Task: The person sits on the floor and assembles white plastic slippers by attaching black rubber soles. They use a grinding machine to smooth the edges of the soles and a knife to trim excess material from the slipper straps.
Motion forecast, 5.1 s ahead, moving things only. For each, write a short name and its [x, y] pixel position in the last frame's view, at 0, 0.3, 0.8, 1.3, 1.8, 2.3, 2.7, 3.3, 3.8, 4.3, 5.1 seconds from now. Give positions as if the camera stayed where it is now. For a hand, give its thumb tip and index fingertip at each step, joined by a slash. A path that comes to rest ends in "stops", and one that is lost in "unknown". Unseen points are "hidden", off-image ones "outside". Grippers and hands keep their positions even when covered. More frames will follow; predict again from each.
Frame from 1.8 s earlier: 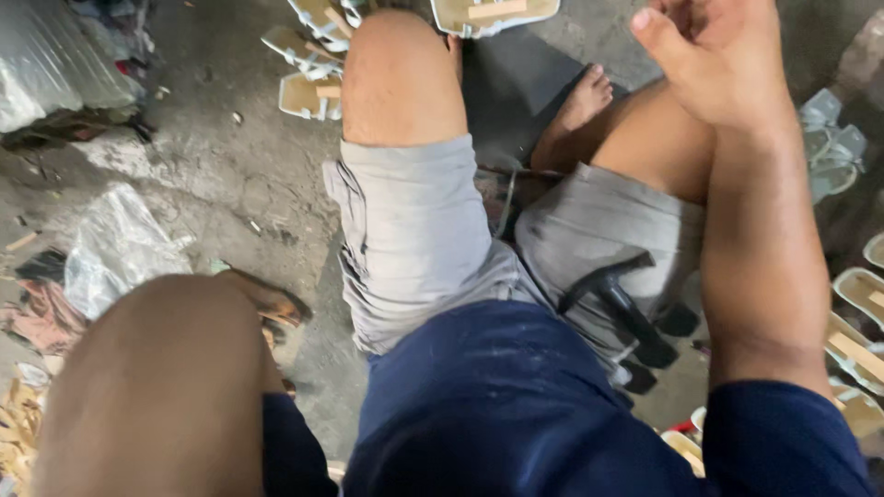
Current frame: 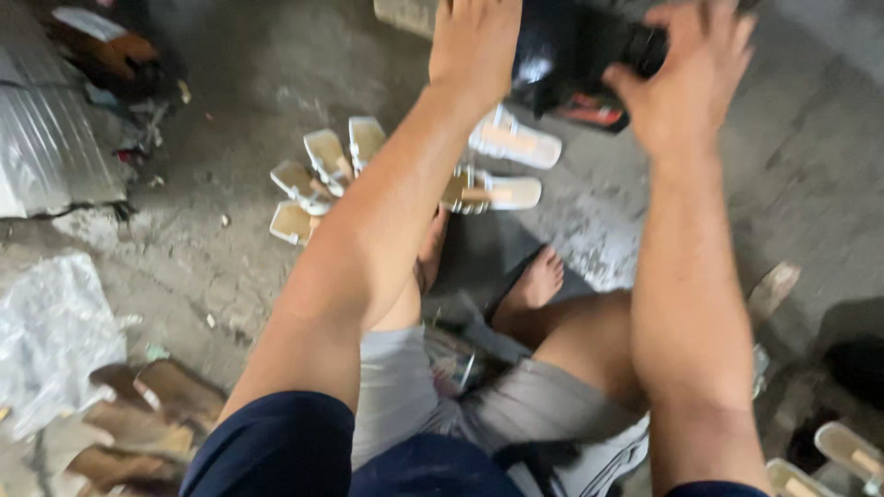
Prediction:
black rubber sole: [573, 48] [582, 11] [556, 22] outside outside outside outside [590, 418] [567, 426] [550, 363] [550, 363]
white slipper with tan underside: [490, 192] [490, 192] [490, 192] [490, 192] [490, 192] [490, 192] [490, 192] [490, 192] [490, 192] [442, 189] [603, 216]
right hand: [618, 77]/[658, 22] [616, 42]/[671, 5] [626, 79]/[644, 72] outside [647, 73]/[707, 56] [679, 69]/[742, 29] [666, 73]/[712, 33] [546, 230]/[553, 218] [520, 226]/[514, 218] [535, 229]/[524, 214] [764, 223]/[742, 207]

